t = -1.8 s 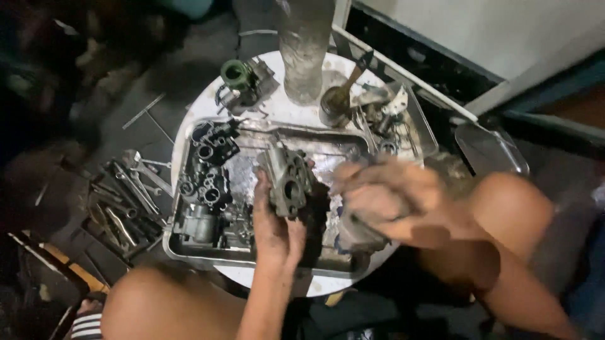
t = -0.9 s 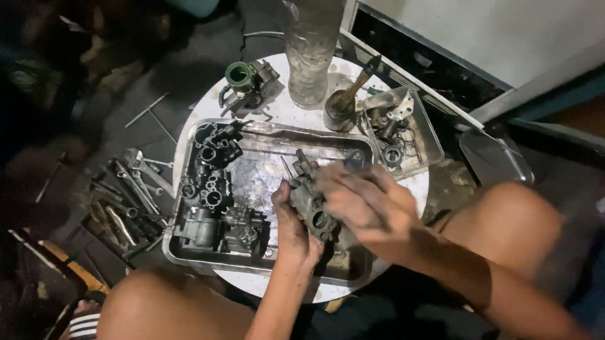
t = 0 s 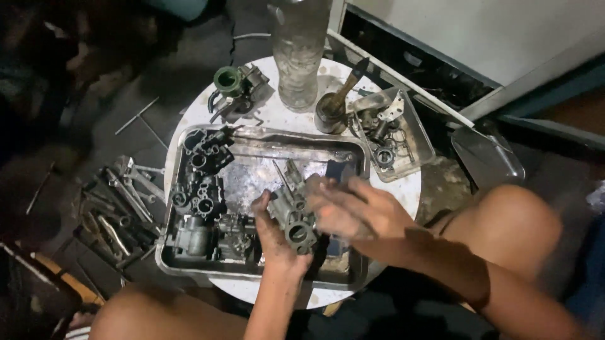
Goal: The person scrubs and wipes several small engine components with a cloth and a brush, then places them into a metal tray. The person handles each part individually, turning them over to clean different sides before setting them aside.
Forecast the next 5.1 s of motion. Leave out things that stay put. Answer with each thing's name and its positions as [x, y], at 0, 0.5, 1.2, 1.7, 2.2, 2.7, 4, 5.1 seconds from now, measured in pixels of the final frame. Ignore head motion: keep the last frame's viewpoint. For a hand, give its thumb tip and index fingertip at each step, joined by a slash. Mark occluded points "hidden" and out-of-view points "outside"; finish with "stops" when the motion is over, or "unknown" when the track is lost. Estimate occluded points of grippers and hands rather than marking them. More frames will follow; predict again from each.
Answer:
gray metal carburetor body: [293, 213] [290, 211] [283, 205] [276, 205] [304, 209] [290, 199] [287, 197] [278, 194]
dirty gray rag with blue and pink patches: [337, 206] [331, 206] [327, 206] [322, 211] [338, 208] [333, 195] [350, 202] [338, 194]
left hand: [264, 189]/[301, 174] [267, 178]/[291, 183] [245, 182]/[286, 174] [272, 204]/[268, 192] [296, 197]/[309, 192] [278, 183]/[289, 181] [257, 184]/[281, 176] [250, 182]/[278, 176]
right hand: [334, 231]/[320, 199] [328, 227]/[320, 214] [321, 206]/[314, 204] [329, 226]/[316, 198] [338, 215]/[330, 196] [330, 213]/[324, 184] [348, 201]/[341, 185] [338, 188]/[324, 185]

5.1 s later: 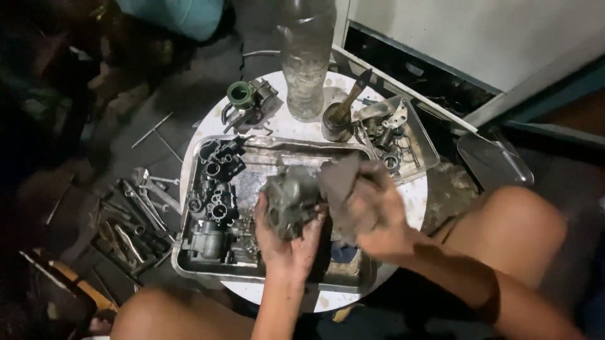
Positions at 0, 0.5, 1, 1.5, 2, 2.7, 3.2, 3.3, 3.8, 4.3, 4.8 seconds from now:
gray metal carburetor body: [291, 200] [298, 200] [304, 201] [313, 204] [303, 197] [303, 197] [307, 193] [305, 194] [308, 197] [304, 194] [310, 194]
dirty gray rag with blue and pink patches: [348, 198] [349, 194] [346, 191] [332, 207] [346, 200] [329, 212] [324, 207] [329, 214] [329, 221] [337, 218] [338, 215]
left hand: [265, 190]/[291, 183] [274, 184]/[298, 179] [277, 183]/[300, 177] [296, 192]/[324, 189] [277, 179]/[306, 174] [300, 201]/[296, 189] [291, 199]/[306, 194] [298, 194]/[296, 192] [293, 189]/[313, 192] [296, 176]/[293, 179] [289, 193]/[307, 186]
right hand: [347, 192]/[334, 190] [347, 185]/[341, 166] [344, 193]/[331, 178] [338, 221]/[323, 211] [347, 226]/[329, 203] [332, 241]/[322, 206] [328, 237]/[318, 208] [342, 245]/[314, 225] [333, 244]/[318, 224] [340, 238]/[328, 228] [349, 242]/[319, 225]

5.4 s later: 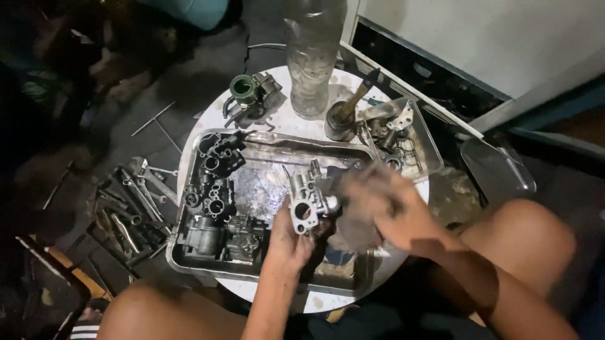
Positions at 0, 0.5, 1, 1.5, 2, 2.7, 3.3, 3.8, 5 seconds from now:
gray metal carburetor body: [309, 200] [328, 204] [310, 193] [309, 203] [313, 215] [325, 214] [299, 213] [301, 213] [298, 220]
dirty gray rag with blue and pink patches: [357, 212] [359, 235] [345, 220] [346, 228] [350, 237] [359, 230] [361, 219] [350, 226] [364, 220]
left hand: [291, 186]/[314, 191] [340, 216]/[317, 190] [311, 186]/[302, 183] [327, 206]/[313, 197] [315, 231]/[317, 194] [322, 221]/[321, 204] [265, 206]/[271, 219] [271, 212]/[286, 219] [264, 201]/[278, 212]
right hand: [356, 221]/[335, 210] [354, 187]/[340, 185] [342, 227]/[330, 211] [339, 244]/[328, 235] [348, 255]/[344, 263] [359, 254]/[334, 236] [388, 237]/[379, 226] [349, 256]/[340, 250] [362, 240]/[362, 213]

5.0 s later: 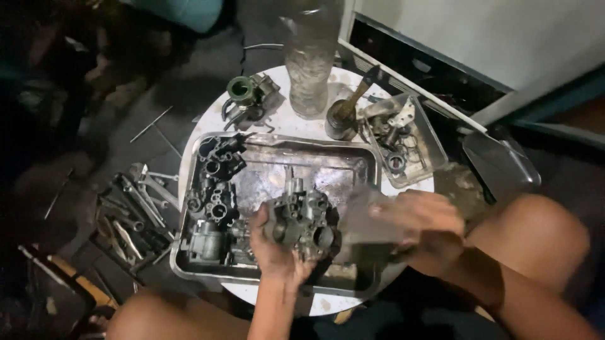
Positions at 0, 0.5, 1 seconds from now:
gray metal carburetor body: [301, 221] [305, 202] [284, 199]
dirty gray rag with blue and pink patches: [369, 219] [338, 221] [341, 213]
left hand: [265, 203]/[280, 213] [282, 197]/[298, 193] [252, 188]/[275, 176]
right hand: [367, 239]/[367, 212] [361, 251]/[337, 235] [337, 241]/[323, 213]

